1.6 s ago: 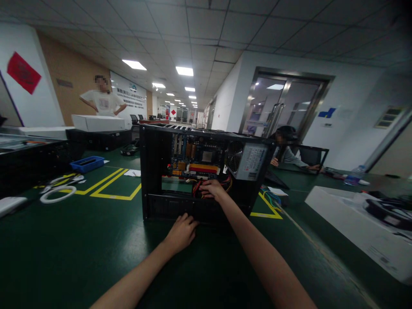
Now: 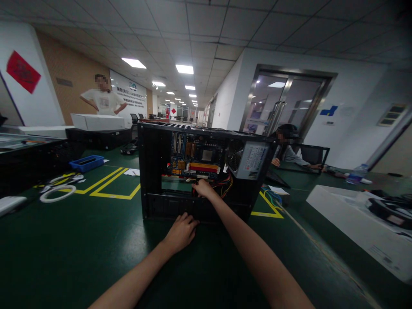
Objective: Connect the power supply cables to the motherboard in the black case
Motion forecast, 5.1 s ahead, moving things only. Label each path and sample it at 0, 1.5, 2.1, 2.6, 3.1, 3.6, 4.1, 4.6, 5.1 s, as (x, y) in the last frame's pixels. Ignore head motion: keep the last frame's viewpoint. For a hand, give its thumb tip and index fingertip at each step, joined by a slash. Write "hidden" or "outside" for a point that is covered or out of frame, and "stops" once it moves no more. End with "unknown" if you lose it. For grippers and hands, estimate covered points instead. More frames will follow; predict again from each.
right hand: (191, 185)/(193, 190) (206, 183)/(206, 183) stops

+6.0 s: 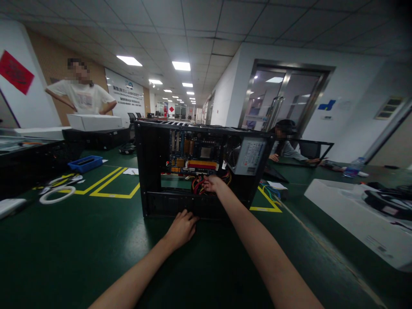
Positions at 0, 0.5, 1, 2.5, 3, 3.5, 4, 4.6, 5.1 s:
right hand: (204, 178)/(204, 178) (197, 180)/(199, 183) (197, 188)/(197, 190) (190, 185)/(193, 189) (194, 182)/(194, 183) (201, 179)/(202, 179) (203, 179)/(203, 178) stops

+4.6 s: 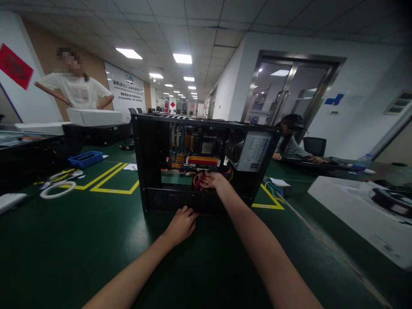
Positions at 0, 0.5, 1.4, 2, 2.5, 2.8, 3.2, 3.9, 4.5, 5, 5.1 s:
right hand: (205, 175)/(205, 173) (205, 175)/(205, 172) (205, 174)/(205, 172) (204, 174)/(205, 173) (204, 174)/(204, 173) (203, 174)/(203, 174) (198, 178)/(199, 176) (209, 189)/(207, 190) (209, 191)/(206, 192) (206, 189)/(204, 192) (204, 188)/(202, 191)

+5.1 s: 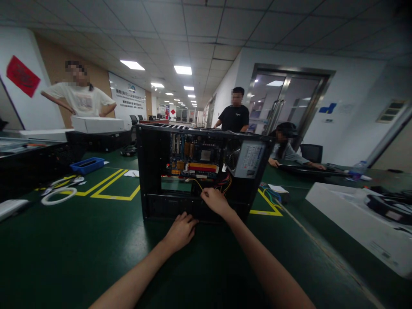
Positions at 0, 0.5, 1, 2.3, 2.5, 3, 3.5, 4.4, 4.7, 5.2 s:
right hand: (203, 194)/(201, 197) (197, 201)/(196, 201) (196, 196)/(198, 200) (205, 182)/(204, 182) stops

